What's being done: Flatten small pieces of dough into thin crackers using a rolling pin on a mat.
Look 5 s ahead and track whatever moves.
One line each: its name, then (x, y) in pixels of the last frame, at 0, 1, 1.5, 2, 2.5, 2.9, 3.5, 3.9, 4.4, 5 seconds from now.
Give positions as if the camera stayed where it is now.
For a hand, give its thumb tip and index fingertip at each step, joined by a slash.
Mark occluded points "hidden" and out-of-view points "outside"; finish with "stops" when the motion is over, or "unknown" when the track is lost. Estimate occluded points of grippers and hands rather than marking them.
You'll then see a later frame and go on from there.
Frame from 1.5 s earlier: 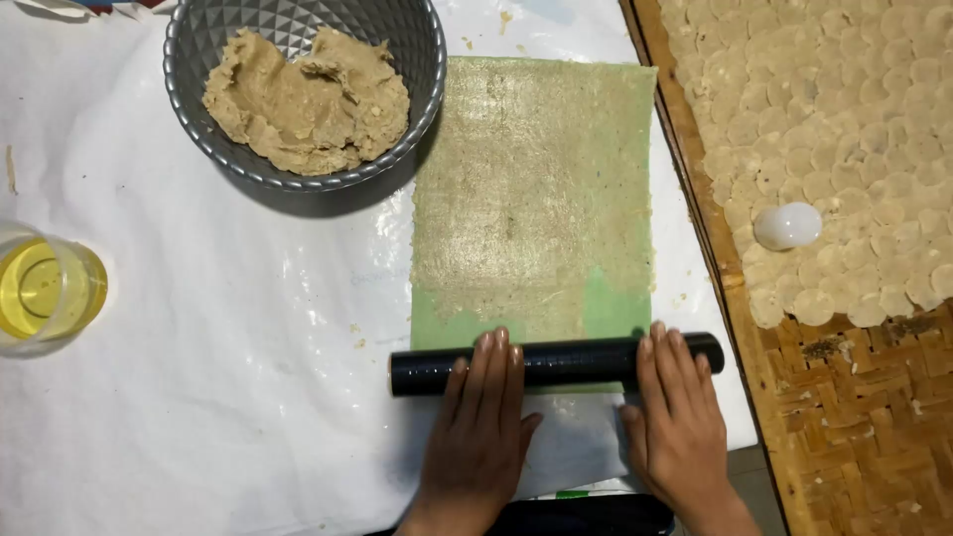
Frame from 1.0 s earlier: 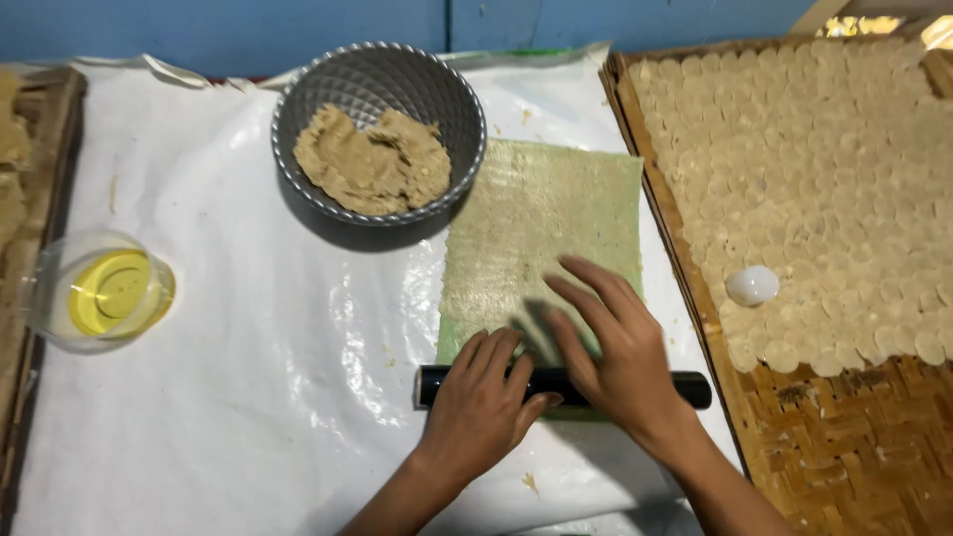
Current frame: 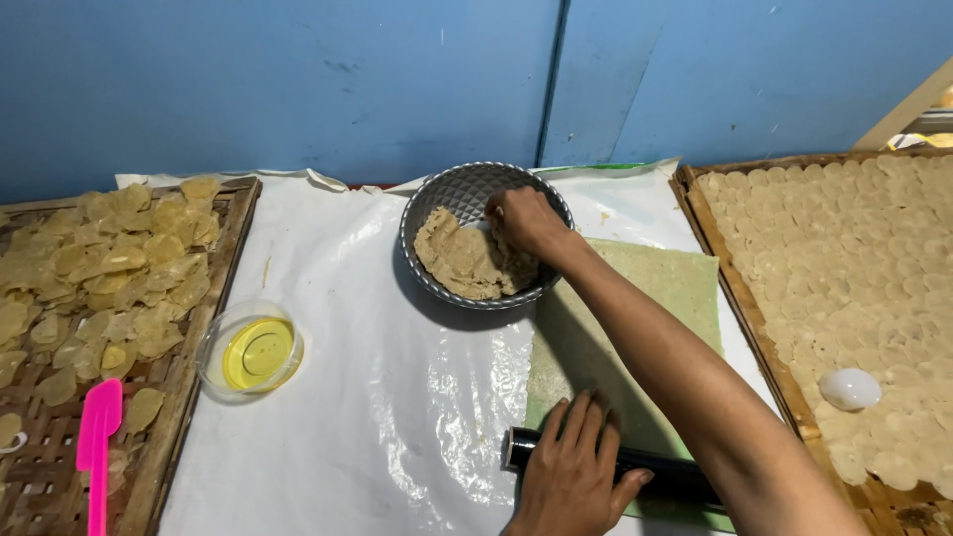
black rolling pin: (622, 469) (650, 488) (648, 489) (654, 469) (641, 396) (643, 366) (638, 355) (635, 361) (644, 388) (651, 412)
small piece of dough: hidden (650, 296) (697, 407) (721, 409) stops
left hand: (649, 467)/(610, 422) (628, 509)/(622, 460) (629, 514)/(626, 467) (646, 486)/(652, 437) (639, 412)/(630, 360) (661, 349)/(624, 310) (652, 322)/(612, 283) (655, 340)/(610, 298) (636, 407)/(633, 351) (634, 428)/(642, 385)
right hand: (496, 217)/(489, 212) (627, 301)/(635, 286) (686, 417)/(687, 399) (746, 430)/(737, 408) (716, 379)/(709, 345) (712, 319)/(705, 290) (703, 295)/(710, 265) (700, 316)/(704, 283) (720, 377)/(720, 333) (735, 397)/(728, 362)

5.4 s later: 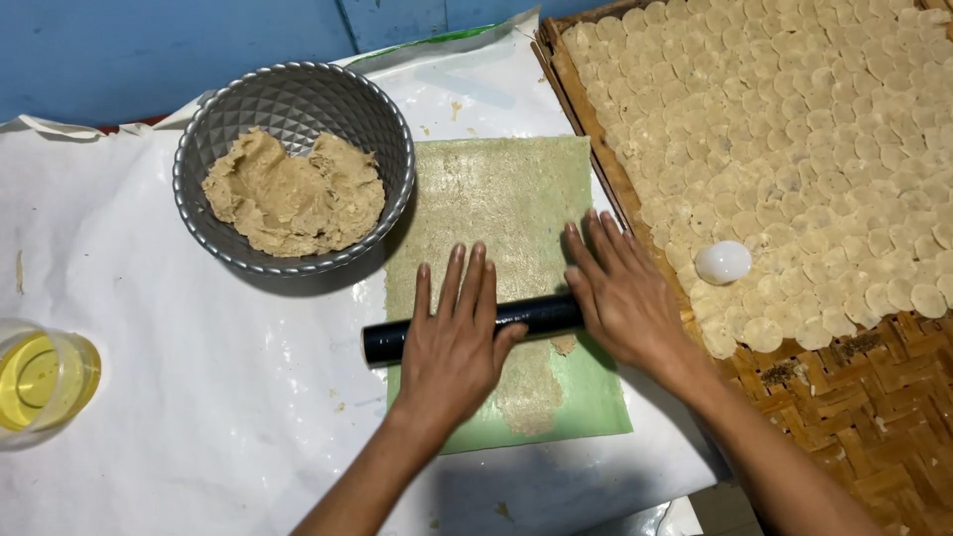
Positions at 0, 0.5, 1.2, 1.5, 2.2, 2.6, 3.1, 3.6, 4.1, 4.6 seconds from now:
black rolling pin: (509, 322) (508, 331) (504, 324) (507, 334) (516, 406) (515, 431) (510, 371) (513, 388) (507, 382) (498, 300)
left hand: (528, 319)/(489, 270) (526, 350)/(488, 288) (514, 334)/(474, 272) (516, 294)/(474, 230) (517, 471)/(497, 401) (510, 481)/(503, 441) (525, 372)/(493, 313) (534, 405)/(496, 343) (527, 396)/(486, 338) (502, 219)/(463, 180)
right hand: (566, 269)/(568, 232) (574, 296)/(576, 249) (571, 300)/(579, 251) (587, 254)/(604, 200) (600, 449)/(615, 379) (616, 485)/(627, 441) (599, 380)/(607, 316) (597, 409)/(611, 350) (586, 417)/(606, 343) (563, 224)/(582, 179)

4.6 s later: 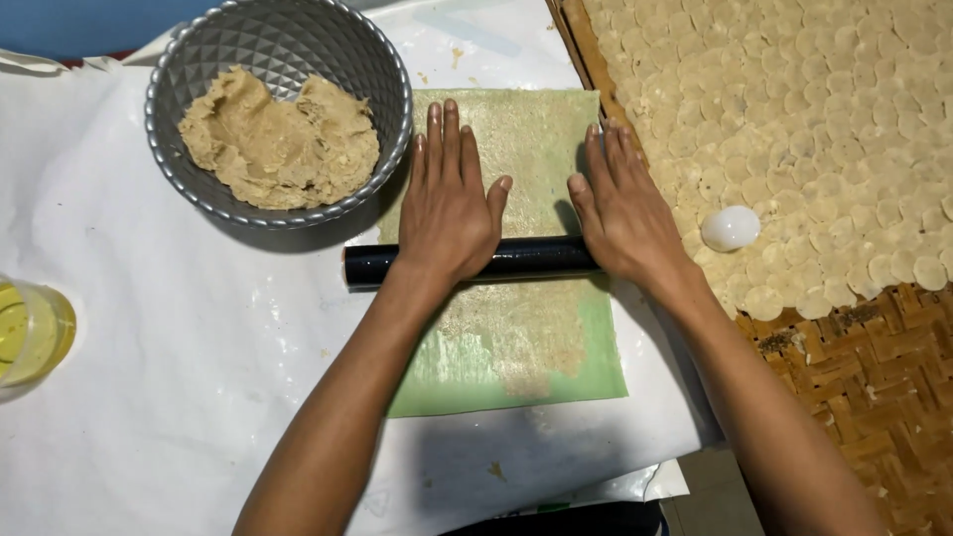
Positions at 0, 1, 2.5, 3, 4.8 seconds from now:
black rolling pin: (499, 261) (511, 335) (504, 322) (543, 316) (446, 330)
left hand: (507, 174)/(465, 131) (537, 337)/(496, 280) (511, 349)/(497, 310) (551, 384)/(500, 321) (473, 436)/(402, 384)
right hand: (571, 181)/(592, 134) (586, 357)/(617, 283) (490, 276)/(485, 206) (535, 270)/(526, 218) (640, 307)/(611, 249)

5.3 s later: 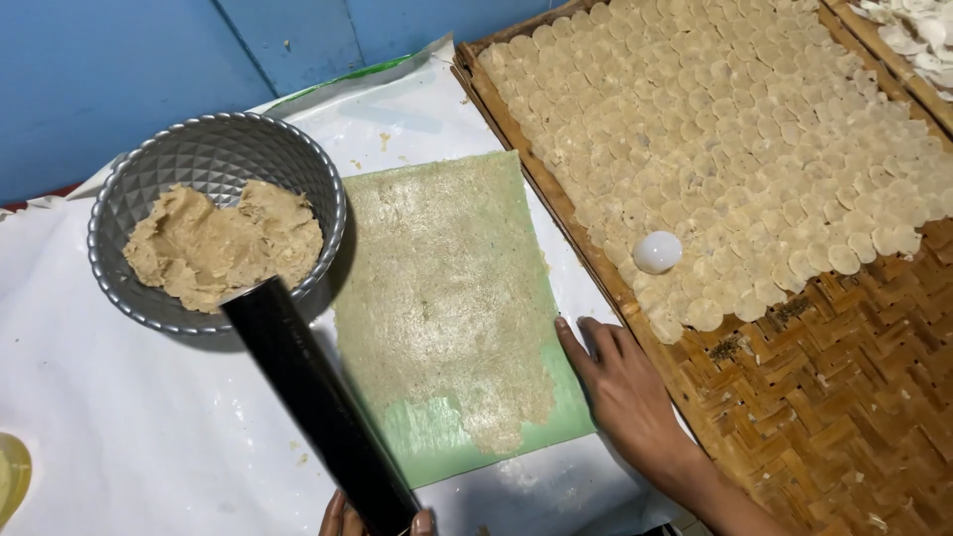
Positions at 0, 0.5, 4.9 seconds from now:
black rolling pin: (367, 432) (323, 454) hidden
right hand: (603, 364)/(563, 318) (583, 298)/(553, 260) (298, 179)/(269, 138)

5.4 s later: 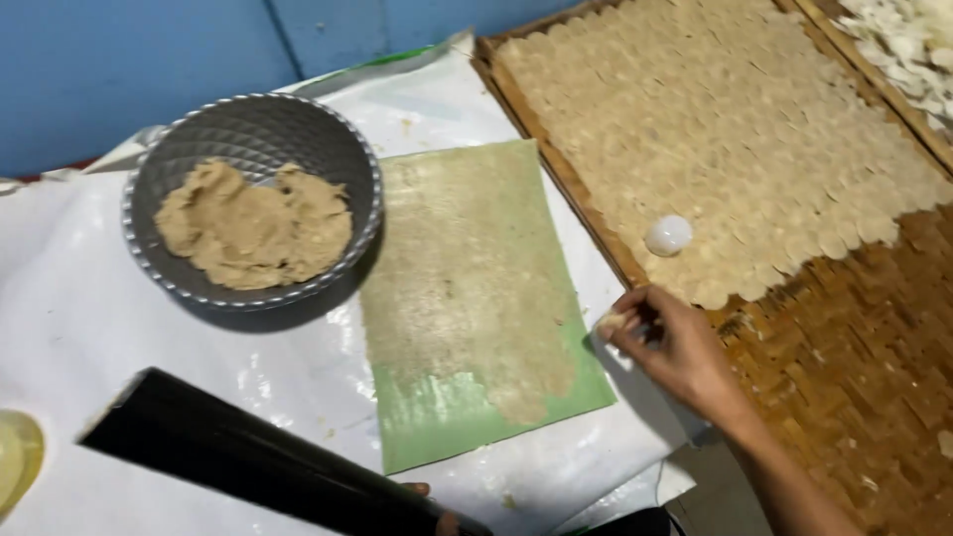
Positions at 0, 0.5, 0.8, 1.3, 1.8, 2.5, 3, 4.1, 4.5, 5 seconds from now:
black rolling pin: hidden (271, 489) (306, 475) (301, 356) (198, 196) (459, 338) (484, 347) (485, 364) (475, 332) (476, 336)
gray textured bowl of dough: (252, 201) (252, 201) (252, 201) (252, 201) (144, 193) (126, 194) stops
green mat coated with thin dough: (472, 298) (472, 298) (476, 292) (435, 276) (436, 297) (416, 313) stops
small piece of dough: (609, 323) (569, 340) (569, 340) (569, 340) (569, 340) (533, 360) (539, 365) (530, 362) stops
right hand: (608, 330)/(617, 304) (603, 352)/(595, 310) (604, 397)/(603, 362) (564, 375)/(565, 330) (570, 384)/(567, 340) (538, 373)/(523, 341) (550, 369)/(540, 354) (541, 328)/(537, 277) (514, 268)/(510, 220) (520, 271)/(518, 226)

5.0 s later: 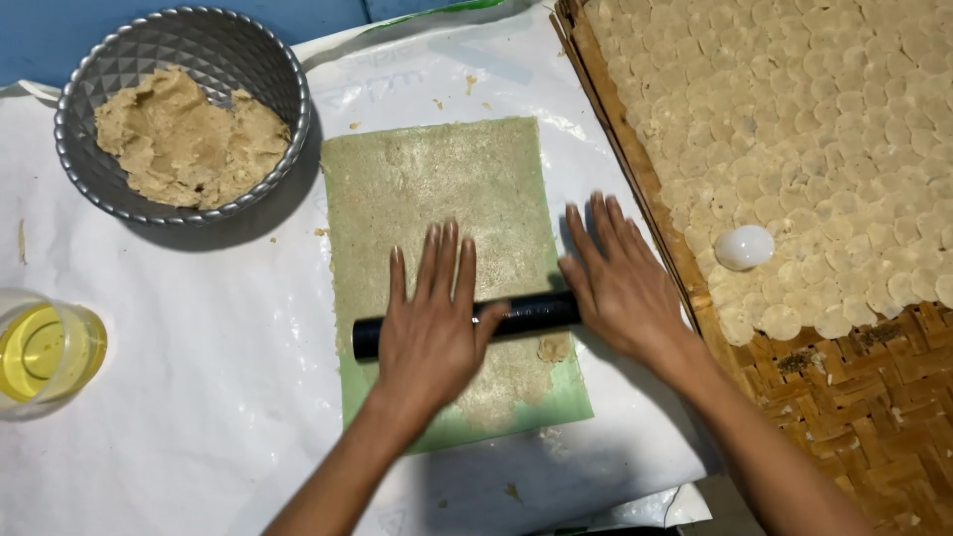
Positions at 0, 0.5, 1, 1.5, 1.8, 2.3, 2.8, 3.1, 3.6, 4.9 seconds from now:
black rolling pin: (503, 319) (505, 321) (508, 349) (503, 320) (506, 319) (494, 270) (509, 333) (511, 350) (517, 384) (483, 316)
left hand: (506, 298)/(467, 245) (500, 306)/(459, 248) (500, 365)/(500, 317) (513, 305)/(481, 240) (512, 300)/(473, 244) (483, 202)/(440, 157) (512, 356)/(480, 290) (501, 370)/(496, 317) (520, 448)/(514, 395) (487, 301)/(451, 259)
right hand: (563, 259)/(570, 209) (561, 265)/(572, 212) (590, 321)/(598, 262) (570, 257)/(582, 205) (567, 264)/(578, 211) (560, 163)/(577, 126) (584, 296)/(602, 238) (575, 277)/(589, 227) (590, 354)/(599, 293) (525, 251)/(524, 225)

